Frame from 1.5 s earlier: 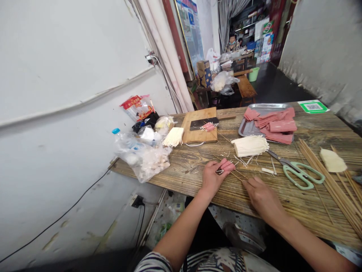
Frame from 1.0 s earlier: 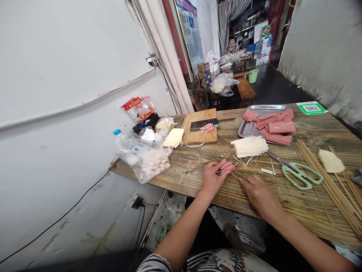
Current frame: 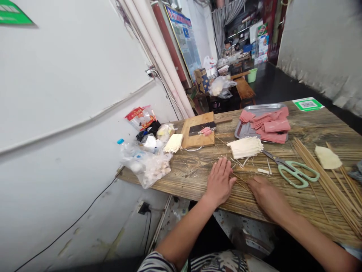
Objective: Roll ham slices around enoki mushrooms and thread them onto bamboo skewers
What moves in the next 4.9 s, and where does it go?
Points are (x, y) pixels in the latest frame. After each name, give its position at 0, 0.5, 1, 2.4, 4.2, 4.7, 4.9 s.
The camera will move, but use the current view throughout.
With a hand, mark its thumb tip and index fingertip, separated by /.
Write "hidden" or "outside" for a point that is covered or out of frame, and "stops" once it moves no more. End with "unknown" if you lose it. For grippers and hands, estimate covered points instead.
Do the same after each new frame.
bamboo skewer: (243, 179) (244, 180) (244, 181) (248, 185) hidden (248, 187) (247, 186)
left hand: (235, 179)/(231, 163) (238, 182)/(232, 166) (240, 187)/(236, 169) (241, 188)/(236, 169) (241, 188)/(236, 169) (226, 180)/(218, 167) (225, 179)/(219, 167)
right hand: (253, 185)/(250, 191) (254, 187)/(251, 192) (254, 186)/(252, 192) (264, 195)/(261, 198) unknown

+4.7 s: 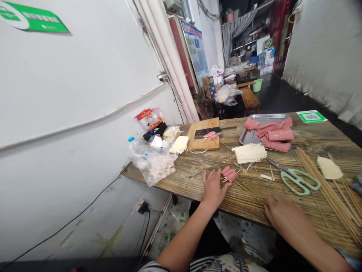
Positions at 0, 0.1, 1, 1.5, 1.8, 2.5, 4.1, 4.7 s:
skewered ham and enoki rolls: (229, 174) (229, 173) (220, 151) (212, 135) stops
bamboo skewer: (250, 191) (250, 190) (235, 167) (218, 143) (216, 142) hidden hidden hidden
left hand: (229, 183)/(222, 170) (229, 182)/(223, 170) (208, 174)/(203, 166) (211, 177)/(206, 166) (210, 178)/(206, 167) (221, 178)/(221, 169) (231, 182)/(232, 172) (231, 182)/(232, 172)
right hand: (267, 203)/(269, 210) (267, 202)/(268, 209) (243, 173)/(248, 180) (219, 143)/(221, 144) (218, 145)/(219, 146) outside/(361, 192) unknown

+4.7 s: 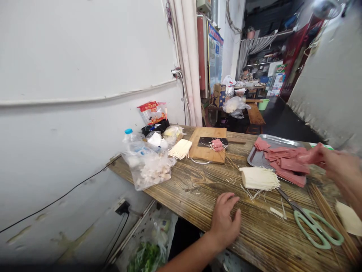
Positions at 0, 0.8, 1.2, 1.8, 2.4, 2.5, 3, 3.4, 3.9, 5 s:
left hand: (236, 211)/(240, 198) (198, 195)/(199, 187) (224, 214)/(227, 209) (223, 216)/(226, 207) (224, 218)/(226, 207) stops

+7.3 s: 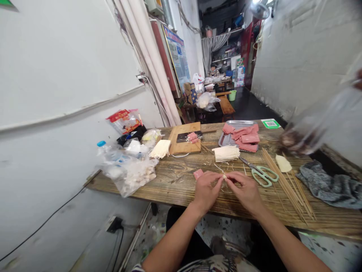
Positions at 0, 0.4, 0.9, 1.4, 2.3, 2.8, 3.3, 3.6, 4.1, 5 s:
small enoki mushroom bunch: (224, 176) (222, 178) (224, 178) (226, 181) (256, 179) (285, 186) (249, 178) (237, 175) (231, 180) (227, 180)
thin tuft of enoki mushrooms: hidden hidden hidden hidden (218, 173) (227, 154) hidden hidden hidden hidden
left hand: (223, 178)/(226, 178) (220, 178)/(223, 180) (221, 179)/(225, 181) (223, 181)/(227, 183) (214, 165)/(214, 166) (225, 149)/(225, 148) (234, 167)/(241, 162) (235, 175)/(242, 171) (232, 180)/(238, 189) (227, 184)/(226, 189)
right hand: (226, 179)/(223, 178) (223, 180)/(220, 181) (225, 180)/(223, 180) (227, 181)/(225, 182) (265, 172)/(265, 173) (300, 178)/(301, 180) (259, 172)/(257, 169) (239, 172)/(237, 169) (239, 172)/(238, 167) (228, 183)/(230, 185)

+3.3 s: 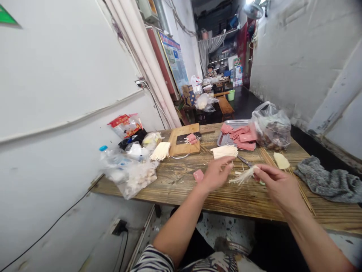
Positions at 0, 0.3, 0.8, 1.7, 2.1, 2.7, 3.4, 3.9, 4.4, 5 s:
small enoki mushroom bunch: (245, 176) (232, 173) (228, 178) (224, 179) (222, 177) (204, 174) (199, 176) (200, 177) stops
left hand: (231, 165)/(237, 160) (230, 173)/(237, 169) (227, 178)/(234, 187) (224, 182)/(224, 187) (221, 177)/(224, 180) (202, 175)/(205, 169) (198, 177)/(200, 176) (201, 180)/(204, 181) (202, 186)/(204, 183) (203, 183)/(204, 183)
right hand: (254, 169)/(252, 167) (234, 170)/(233, 168) (235, 170)/(234, 166) (225, 182)/(227, 183) (222, 178)/(224, 182) (202, 175)/(203, 175) (198, 176)/(199, 178) (202, 178)/(202, 182) unknown

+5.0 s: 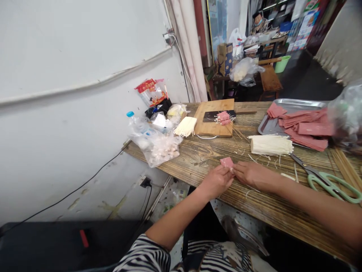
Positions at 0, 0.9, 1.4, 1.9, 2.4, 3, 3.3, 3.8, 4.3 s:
left hand: (235, 177)/(234, 175) (231, 183)/(232, 177) (230, 177)/(231, 177) (228, 174)/(227, 174) (226, 172)/(228, 171) (231, 177)/(229, 177) stops
right hand: (236, 176)/(237, 177) (230, 178)/(229, 180) (231, 174)/(232, 180) (233, 176)/(230, 175) (232, 179)/(228, 179) (229, 176)/(228, 180) stops

